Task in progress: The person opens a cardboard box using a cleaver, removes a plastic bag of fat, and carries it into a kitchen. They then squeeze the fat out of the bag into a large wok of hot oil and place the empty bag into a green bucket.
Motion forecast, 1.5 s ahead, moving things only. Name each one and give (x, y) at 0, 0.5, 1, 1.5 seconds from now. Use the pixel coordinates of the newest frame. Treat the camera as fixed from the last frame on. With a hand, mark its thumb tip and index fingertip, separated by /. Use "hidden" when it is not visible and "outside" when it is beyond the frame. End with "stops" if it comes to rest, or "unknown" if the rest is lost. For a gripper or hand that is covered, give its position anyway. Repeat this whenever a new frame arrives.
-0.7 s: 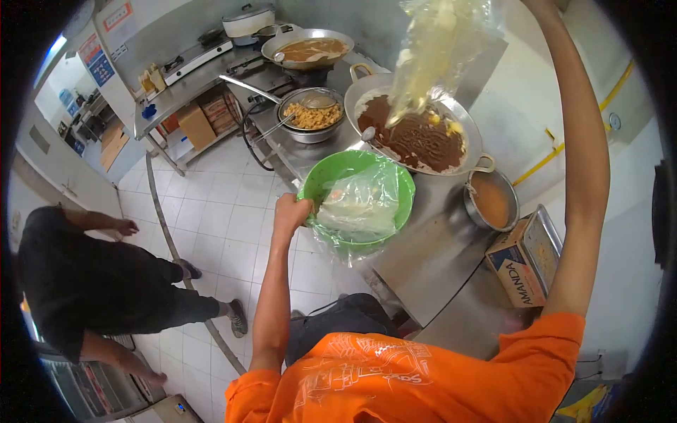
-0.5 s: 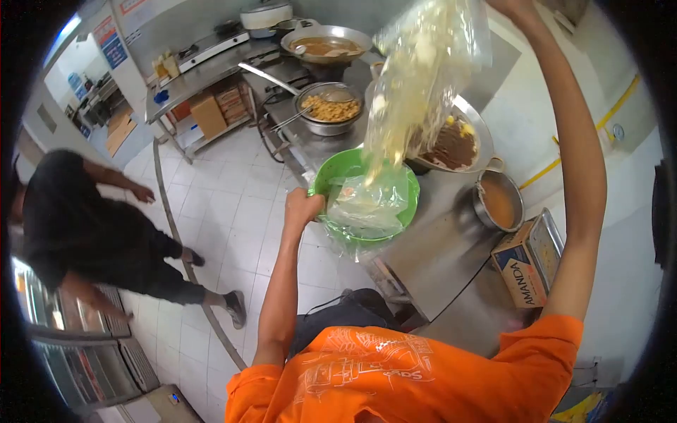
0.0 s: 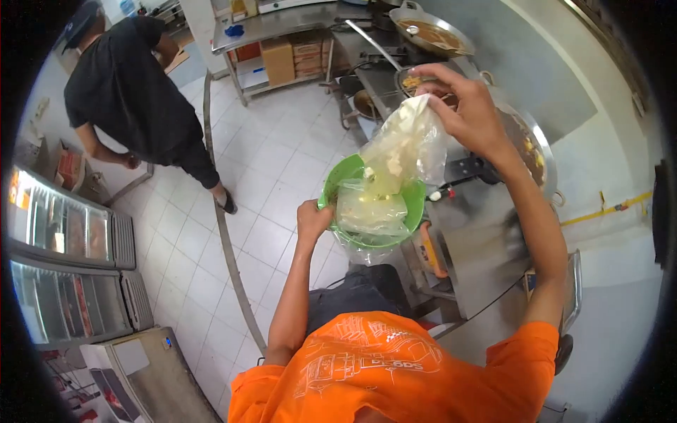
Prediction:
green plastic bucket: (373, 201) (272, 141) (209, 93) (186, 75)
clear plastic bag with yellow fat residue: (404, 146) (239, 54) (176, 31) (173, 69)
left hand: (329, 205)/(328, 207) (239, 158)/(241, 163) (189, 112)/(190, 117) (171, 90)/(171, 94)
right hand: (435, 92)/(419, 70) (252, 22)/(239, 13) (182, 6)/(175, 2) (183, 60)/(178, 61)

